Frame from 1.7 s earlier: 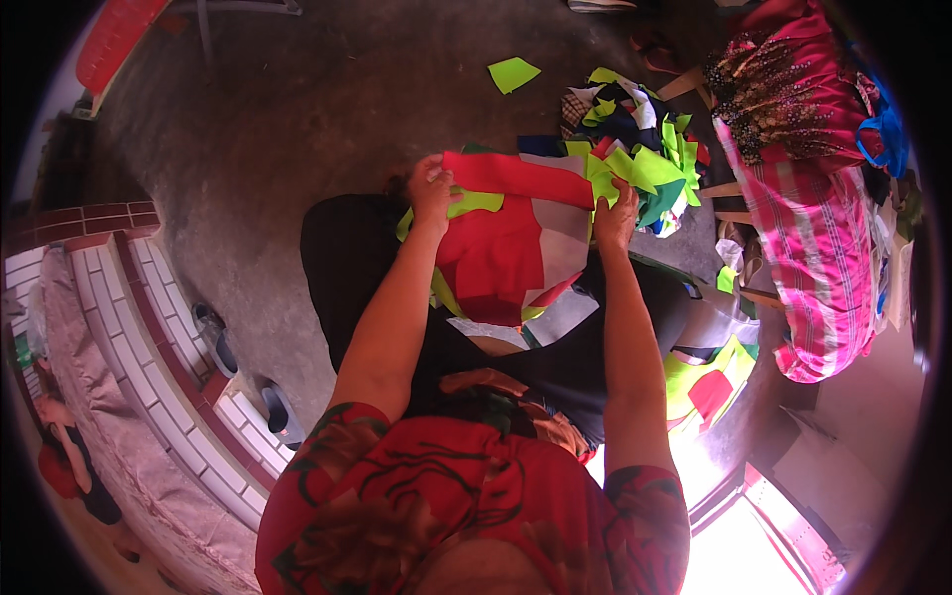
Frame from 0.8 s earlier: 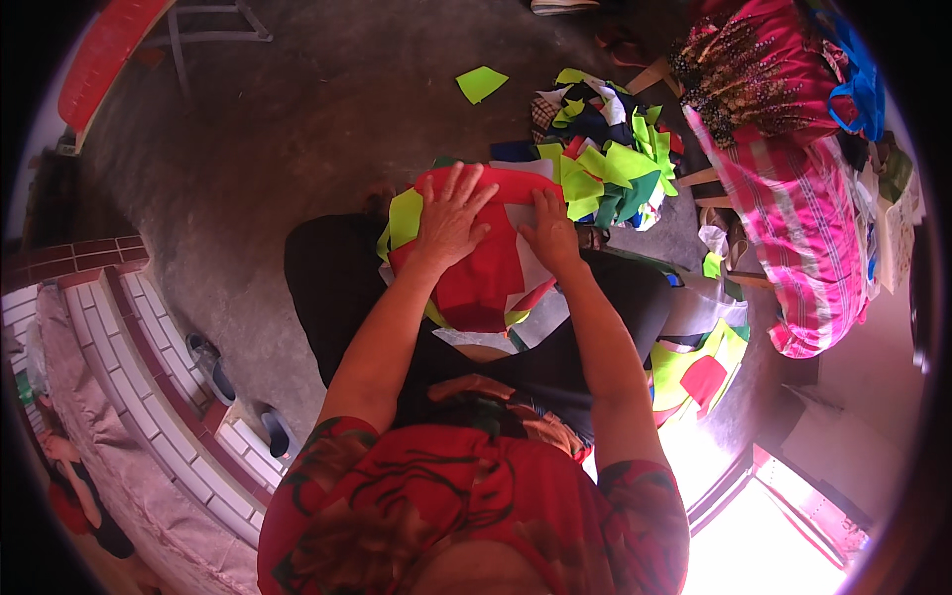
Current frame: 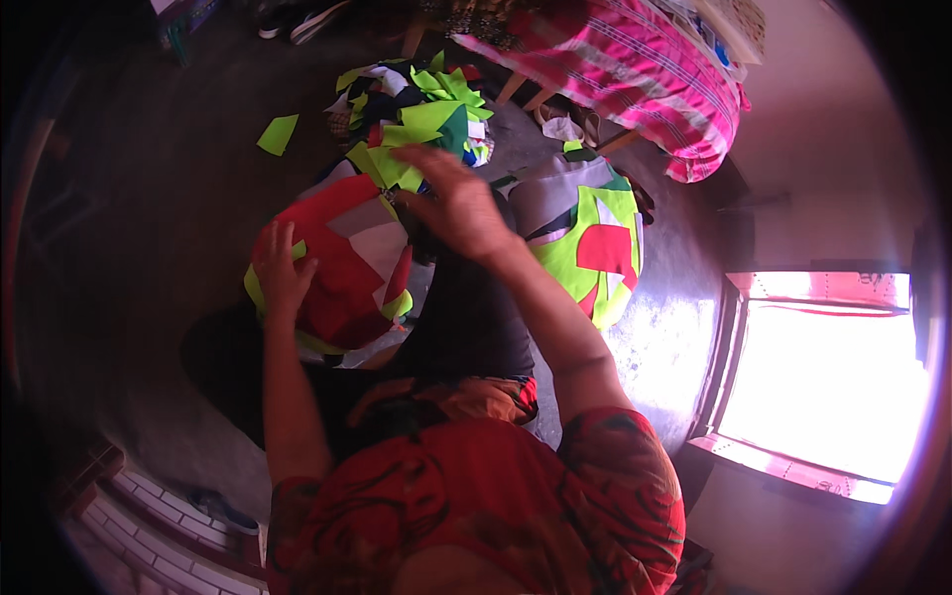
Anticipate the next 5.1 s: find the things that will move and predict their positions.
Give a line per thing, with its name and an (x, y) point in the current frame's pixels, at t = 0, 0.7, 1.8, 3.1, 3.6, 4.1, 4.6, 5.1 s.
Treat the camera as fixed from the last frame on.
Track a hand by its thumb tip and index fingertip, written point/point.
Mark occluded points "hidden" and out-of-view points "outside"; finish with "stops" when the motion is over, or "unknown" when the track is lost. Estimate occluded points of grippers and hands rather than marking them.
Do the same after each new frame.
wide red fabric piece: (604, 248) (606, 248) (485, 192) (295, 255) (290, 244) stops
light grey fabric triangle: hidden hidden (621, 246) (621, 246) (621, 246) (621, 246) (606, 224) (634, 201)
left hand: (312, 261)/(290, 223) (299, 270)/(288, 246) (324, 264)/(352, 261) (268, 275)/(240, 262) (282, 270)/(265, 242) (306, 282)/(287, 257) (308, 282)/(288, 256) (316, 279)/(296, 255)
right hand: (409, 198)/(403, 153) (584, 272)/(594, 253) (528, 189)/(498, 169) (388, 252)/(369, 254) (436, 256)/(438, 229) (642, 266)/(644, 261) (594, 234)/(606, 234) (654, 209)/(648, 203)

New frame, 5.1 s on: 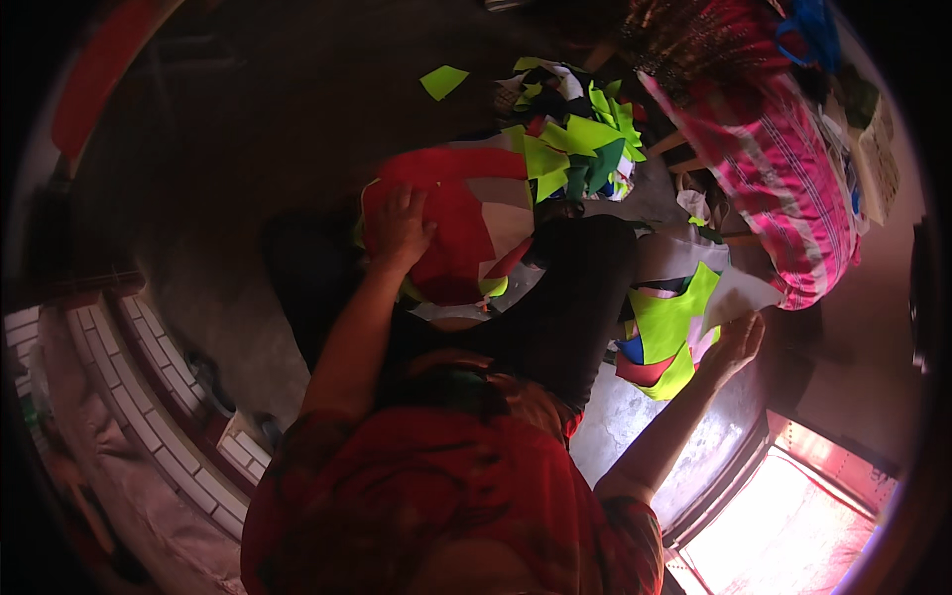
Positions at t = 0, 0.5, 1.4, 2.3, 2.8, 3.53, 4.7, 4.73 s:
light grey fabric triangle: (739, 297) (537, 170) (498, 198) (509, 208) stops
grey half-round fabric piece: (726, 336) (726, 336) (726, 336) (726, 336) (726, 336) (728, 333) (739, 249) (729, 236)
right hand: (752, 313)/(748, 305) (583, 166)/(564, 154) (502, 214)/(524, 192) (468, 216)/(480, 178) (722, 339)/(745, 341) (724, 344)/(718, 342) (764, 266)/(751, 232) (746, 252)/(736, 222)

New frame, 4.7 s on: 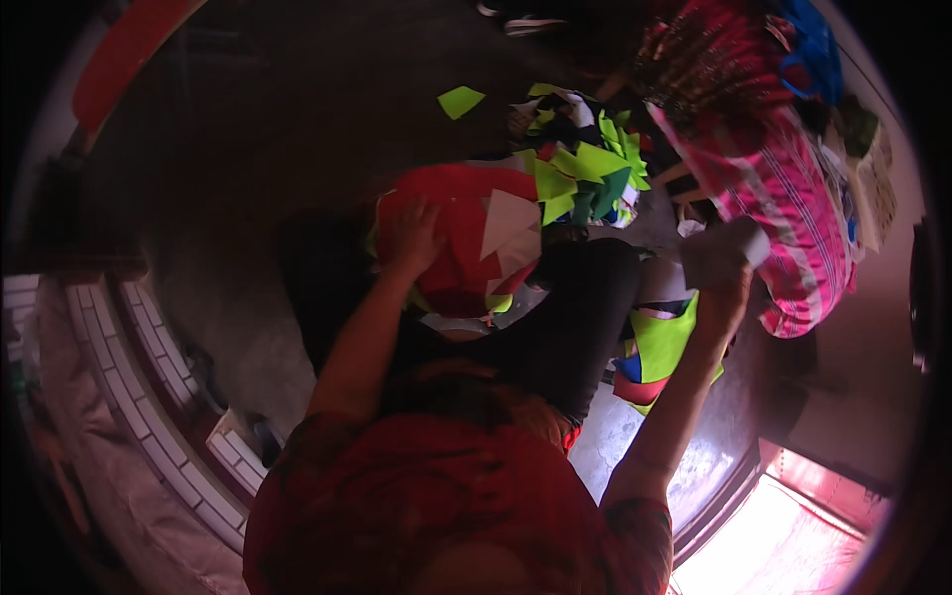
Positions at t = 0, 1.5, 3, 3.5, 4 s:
grey half-round fabric piece: (723, 250) (467, 202) stops
neon green fabric triangle: (675, 393) (675, 393) (673, 389) (692, 399) (673, 285)
left hand: (436, 239)/(432, 207) (413, 236)/(424, 216) (419, 232)/(426, 211) (420, 233)/(427, 211) (430, 220)/(426, 196)
right hand: (740, 265)/(730, 236) (667, 302)/(680, 285) (674, 379)/(676, 385) (707, 399)/(699, 395) (714, 312)/(705, 298)

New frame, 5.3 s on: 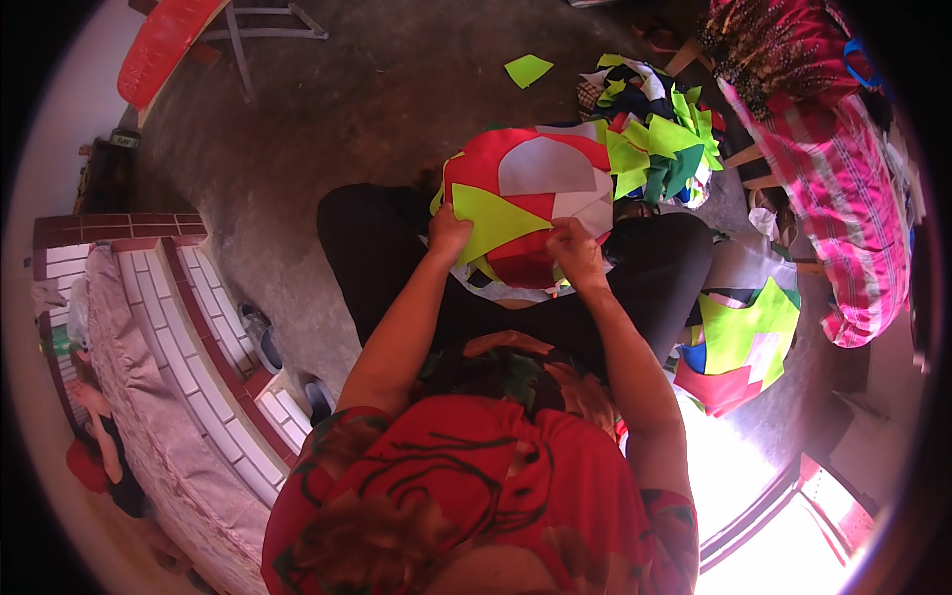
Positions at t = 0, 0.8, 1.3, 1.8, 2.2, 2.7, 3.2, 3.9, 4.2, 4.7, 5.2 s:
neon green fabric triangle: (492, 222) (461, 198) stops
tapered red fabric strip: (718, 388) (718, 388) (718, 388) (714, 386) (718, 387) (606, 232) (544, 219) stops
left hand: (470, 220)/(458, 208) (484, 230)/(484, 189) (486, 224)/(482, 186) (488, 227)/(483, 191) (500, 230)/(494, 192) (506, 229)/(499, 193) (500, 227)/(499, 194) (501, 224)/(501, 195) (522, 229)/(521, 198) (527, 241)/(526, 201) (529, 220)/(518, 179)
right hand: (551, 242)/(556, 221) (609, 241)/(616, 221) (753, 382)/(762, 375) (737, 377)/(747, 380) (756, 389)/(763, 380) (673, 215)/(669, 201) (585, 201)/(588, 202) (601, 201)/(609, 192) (579, 206)/(583, 193) (554, 229)/(570, 192) (545, 218)/(554, 175)

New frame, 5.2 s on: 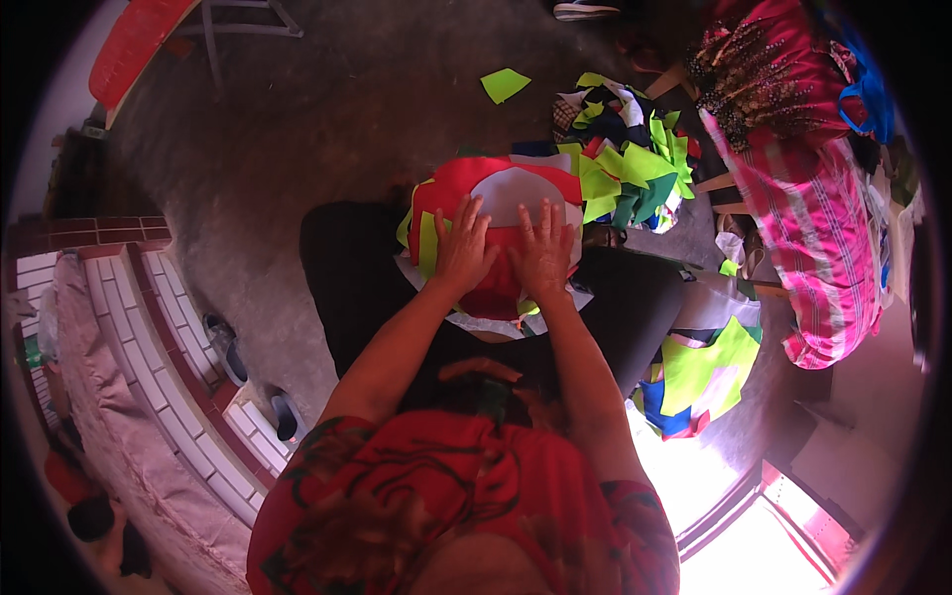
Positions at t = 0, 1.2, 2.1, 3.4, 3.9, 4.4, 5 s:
large neon green curved fabric piece: (699, 364) (699, 364) (725, 359) (539, 247) (522, 268) (517, 270) (502, 271)
left hand: (496, 251)/(488, 209) (483, 238)/(475, 199) (478, 239)/(475, 209) (454, 207)/(492, 222) (476, 274)/(481, 262) (470, 300)/(462, 282) (446, 320)/(432, 294)
right hand: (512, 249)/(525, 208) (711, 352)/(726, 341) (718, 377)/(716, 372) (598, 217)/(576, 210) (572, 244)/(569, 245) (570, 255)/(576, 240) (533, 280)/(544, 242)

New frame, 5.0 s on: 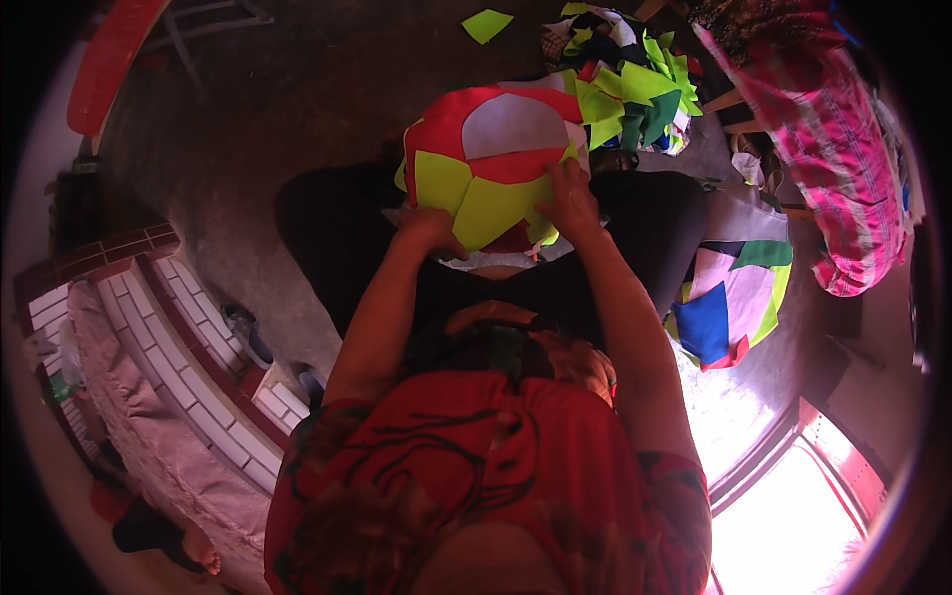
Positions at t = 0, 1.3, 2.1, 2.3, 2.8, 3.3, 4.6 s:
large neon green curved fabric piece: (509, 202) (515, 204) (532, 199) stops
dark blue fabric piece: (704, 323) (704, 323) (704, 323) (706, 318) (712, 285) (518, 188) (441, 145)
left hand: (457, 261)/(440, 238) (495, 221)/(478, 205) (486, 209)/(477, 200) (488, 209)/(481, 201) (504, 211)/(499, 205) (500, 180)/(523, 186) (426, 146)/(404, 119)
right hand: (543, 208)/(548, 166) (544, 191)/(551, 159) (717, 307)/(724, 306) (723, 310)/(728, 311) (731, 273)/(735, 261) (551, 174)/(545, 160) (536, 192)/(533, 180)

